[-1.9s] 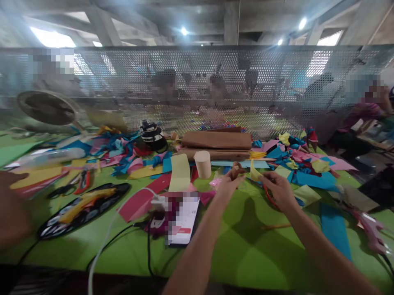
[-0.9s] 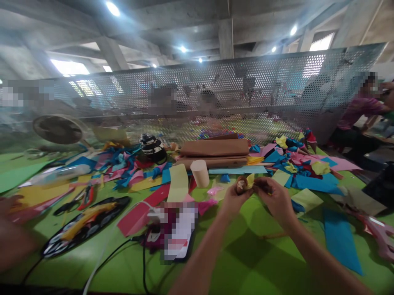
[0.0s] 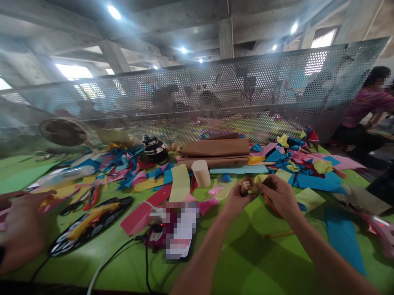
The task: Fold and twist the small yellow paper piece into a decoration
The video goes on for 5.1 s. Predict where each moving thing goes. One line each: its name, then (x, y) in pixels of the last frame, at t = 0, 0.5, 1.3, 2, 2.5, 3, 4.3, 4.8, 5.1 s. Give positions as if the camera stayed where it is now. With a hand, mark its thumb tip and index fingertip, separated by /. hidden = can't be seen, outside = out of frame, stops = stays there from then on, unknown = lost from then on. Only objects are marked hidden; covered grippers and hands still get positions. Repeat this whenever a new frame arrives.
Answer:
small yellow paper piece: (257, 182) (262, 181) (259, 182) (259, 183) (259, 184) (259, 183) (259, 188) stops
left hand: (259, 194)/(251, 187) (259, 198)/(252, 195) (259, 196)/(257, 196) (261, 199)/(258, 196) (260, 196)/(258, 192) (258, 193)/(259, 188) (255, 192)/(259, 190) (252, 187)/(256, 200) (252, 186)/(254, 202)
right hand: (255, 186)/(261, 189) (263, 183)/(265, 180) (258, 185)/(262, 185) (257, 185)/(261, 185) (258, 185)/(262, 187) (259, 185)/(261, 186) (261, 190)/(257, 184) (261, 186)/(258, 182) (261, 188)/(256, 188)

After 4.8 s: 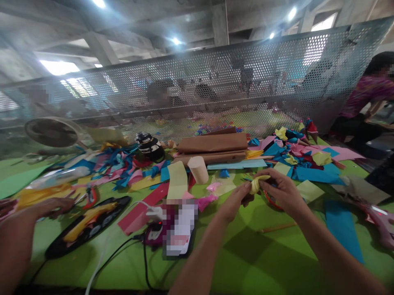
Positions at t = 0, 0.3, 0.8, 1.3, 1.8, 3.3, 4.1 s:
small yellow paper piece: (257, 184) (256, 186) (255, 187) (255, 184) (250, 183) stops
right hand: (259, 181)/(256, 177) (259, 183)/(254, 183) (256, 183)/(252, 184) (254, 185)/(249, 186) (259, 187)/(255, 187) (256, 196)/(256, 195) (250, 196)/(248, 197)

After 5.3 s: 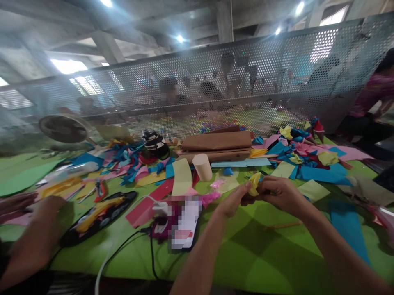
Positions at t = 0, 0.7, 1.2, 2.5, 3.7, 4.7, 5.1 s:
left hand: (249, 180)/(258, 190) (247, 178)/(255, 187) (261, 189)/(262, 189) (262, 193)/(261, 193) (258, 194)/(263, 191) (256, 191)/(263, 190) (259, 192)/(261, 191)
right hand: (256, 196)/(259, 197) (258, 189)/(254, 190) (261, 183)/(258, 183) (263, 186)/(257, 177) (263, 185)/(256, 176) (262, 187)/(254, 178) (261, 187)/(257, 187)

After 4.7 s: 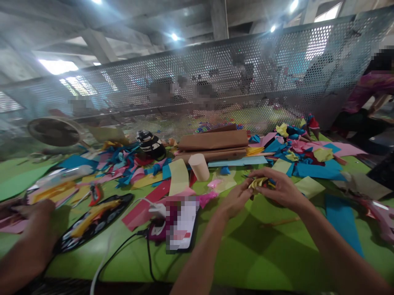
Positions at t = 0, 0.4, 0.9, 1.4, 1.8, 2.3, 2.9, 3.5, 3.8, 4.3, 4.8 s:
small yellow paper piece: (256, 184) (253, 188) (253, 186) (253, 186) (253, 180) (246, 175) stops
right hand: (258, 186)/(250, 177) (257, 185)/(253, 185) (257, 182)/(255, 184) (256, 182)/(254, 183) (254, 183)/(250, 167) (251, 186)/(250, 186) (252, 183)/(249, 186) (252, 184)/(248, 187) stops

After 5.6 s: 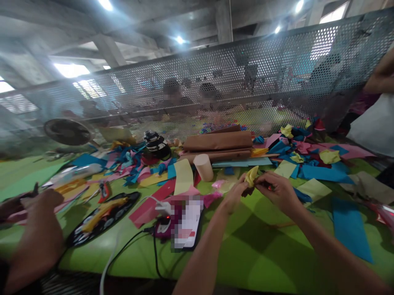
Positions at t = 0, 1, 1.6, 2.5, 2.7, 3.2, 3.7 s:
right hand: (258, 184)/(256, 187) (258, 185)/(255, 187) (257, 185)/(255, 182) (255, 185)/(254, 183) (256, 184)/(255, 185) (257, 185)/(257, 187) (263, 179)/(262, 171)

